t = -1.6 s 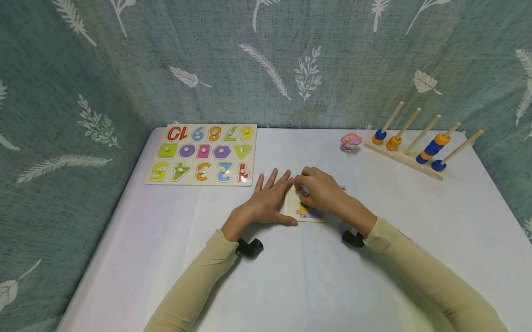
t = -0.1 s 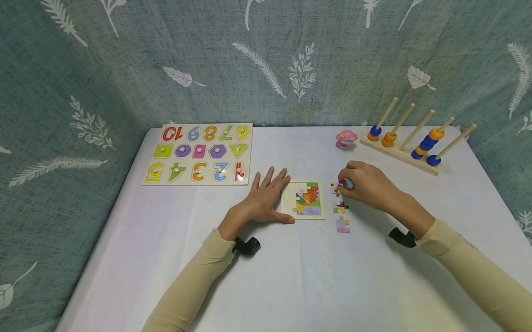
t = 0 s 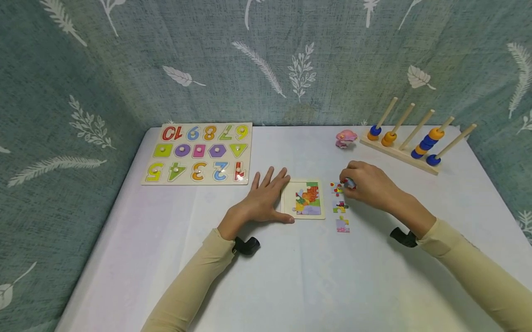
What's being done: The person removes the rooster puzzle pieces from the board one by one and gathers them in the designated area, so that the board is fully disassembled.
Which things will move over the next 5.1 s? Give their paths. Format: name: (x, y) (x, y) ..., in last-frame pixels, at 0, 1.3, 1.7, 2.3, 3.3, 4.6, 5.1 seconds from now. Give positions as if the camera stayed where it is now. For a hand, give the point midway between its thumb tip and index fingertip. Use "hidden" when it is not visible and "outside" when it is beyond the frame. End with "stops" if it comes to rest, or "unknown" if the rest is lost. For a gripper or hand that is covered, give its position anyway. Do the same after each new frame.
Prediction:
right hand: (336, 186) (342, 191) (336, 187) (318, 185) (293, 197) stops

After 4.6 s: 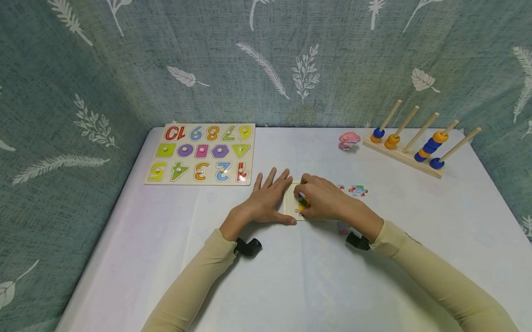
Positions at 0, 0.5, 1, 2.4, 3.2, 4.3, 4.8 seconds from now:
multicolored rooster-body puzzle piece: (303, 199) (303, 198) (304, 199) (323, 193) (346, 196) (362, 204) (362, 206)
right hand: (292, 206) (293, 202) (292, 200) (309, 193) (331, 196) (349, 206) (348, 209)

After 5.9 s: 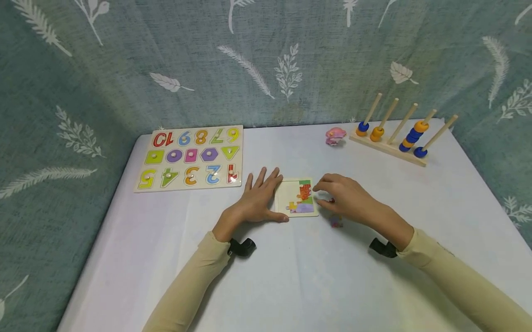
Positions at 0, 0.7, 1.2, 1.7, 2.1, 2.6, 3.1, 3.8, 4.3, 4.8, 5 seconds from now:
yellow and purple puzzle piece: (293, 207) (294, 207) (295, 207) (294, 207) (294, 207) (294, 207) (295, 206) (297, 204) (317, 199) (332, 200) (338, 202)
right hand: (308, 198) (286, 208) (287, 209) (285, 210) (286, 208) (286, 209) (285, 209) (285, 205) (302, 201) (318, 203) (322, 205)

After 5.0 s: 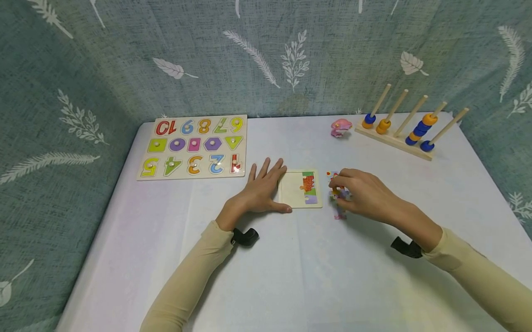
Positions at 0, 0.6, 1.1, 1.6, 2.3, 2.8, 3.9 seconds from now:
yellow and purple puzzle piece: (342, 194) (354, 196) (361, 201) (359, 210) (360, 211) hidden (358, 212)
right hand: (326, 196) (339, 198) (346, 204) (346, 212) (347, 212) (325, 194) (296, 185)

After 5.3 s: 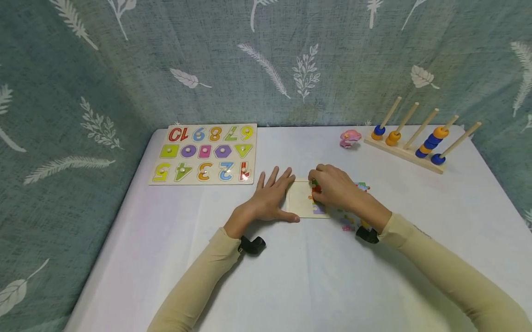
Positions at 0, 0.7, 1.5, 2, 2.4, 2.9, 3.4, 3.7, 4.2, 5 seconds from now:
green and red corner puzzle piece: (316, 186) (316, 184) (353, 179) (377, 179) (384, 180) (383, 184) stops
right hand: (303, 188) (302, 185) (337, 181) (362, 181) (370, 182) (367, 186) (368, 187) (368, 187) (354, 181) (322, 186)

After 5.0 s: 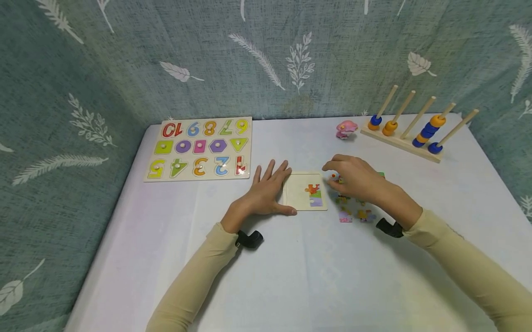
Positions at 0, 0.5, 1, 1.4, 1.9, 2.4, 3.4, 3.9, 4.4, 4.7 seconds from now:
orange and green puzzle piece: (313, 190) (313, 189) (313, 190) (313, 190) (313, 190) (313, 190) (350, 184) (367, 186) (384, 191) (385, 193)
right hand: (318, 178) (303, 188) (303, 194) (303, 196) (302, 196) (302, 194) (337, 189) (354, 191) (367, 194) (370, 197)

